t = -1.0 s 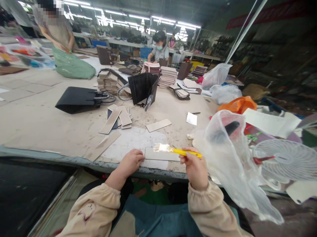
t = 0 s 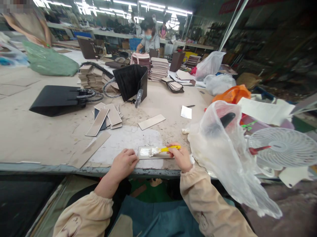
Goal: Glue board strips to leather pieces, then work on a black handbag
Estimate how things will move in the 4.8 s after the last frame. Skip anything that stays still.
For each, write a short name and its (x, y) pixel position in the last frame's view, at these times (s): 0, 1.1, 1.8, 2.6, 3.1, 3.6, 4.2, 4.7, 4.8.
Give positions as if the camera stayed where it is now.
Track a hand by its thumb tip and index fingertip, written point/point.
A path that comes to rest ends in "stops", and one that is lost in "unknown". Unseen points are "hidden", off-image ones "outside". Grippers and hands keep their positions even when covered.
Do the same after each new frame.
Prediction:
yellow-handled glue brush: (164, 149) (187, 150) (179, 152) (189, 145) (184, 144) (152, 128) (143, 130) (151, 130) (154, 130)
pale rectangular board strip: (152, 122) (152, 122) (152, 122) (155, 121) (149, 135) (146, 136) stops
left hand: (138, 159)/(136, 163) (139, 159)/(136, 162) (139, 159)/(136, 162) (147, 128)/(145, 124) (134, 140)/(140, 133) (129, 141)/(132, 141) stops
right hand: (170, 149)/(168, 148) (193, 149)/(189, 147) (183, 151)/(180, 150) (198, 146)/(196, 143) (193, 145)/(191, 142) (158, 127)/(156, 125) (147, 128)/(145, 127) (156, 128)/(153, 127) (159, 128)/(156, 127)

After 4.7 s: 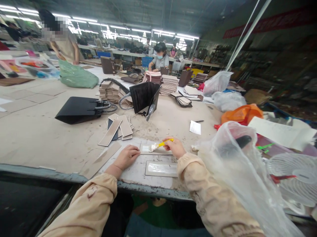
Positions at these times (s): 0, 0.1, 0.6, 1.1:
yellow-handled glue brush: (161, 144) (165, 144) (180, 146) (162, 142)
right hand: (166, 143)/(163, 141) (170, 143)/(167, 142) (185, 145)/(181, 143) (168, 142)/(165, 139)

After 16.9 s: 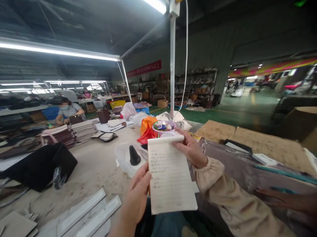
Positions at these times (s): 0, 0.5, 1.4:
white notepad: (170, 174) (175, 191) (176, 187)
left hand: (151, 172)/(155, 160) (168, 198)/(166, 186) (170, 193)/(168, 181)
right hand: (174, 142)/(174, 128) (175, 155)/(174, 145) (190, 187)/(190, 170)

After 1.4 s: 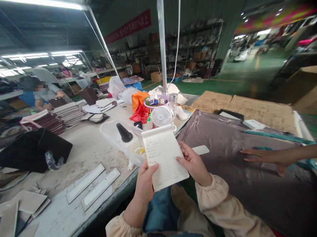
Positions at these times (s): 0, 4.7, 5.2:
left hand: (158, 164)/(157, 154) (91, 215)/(99, 221) (89, 228)/(98, 226)

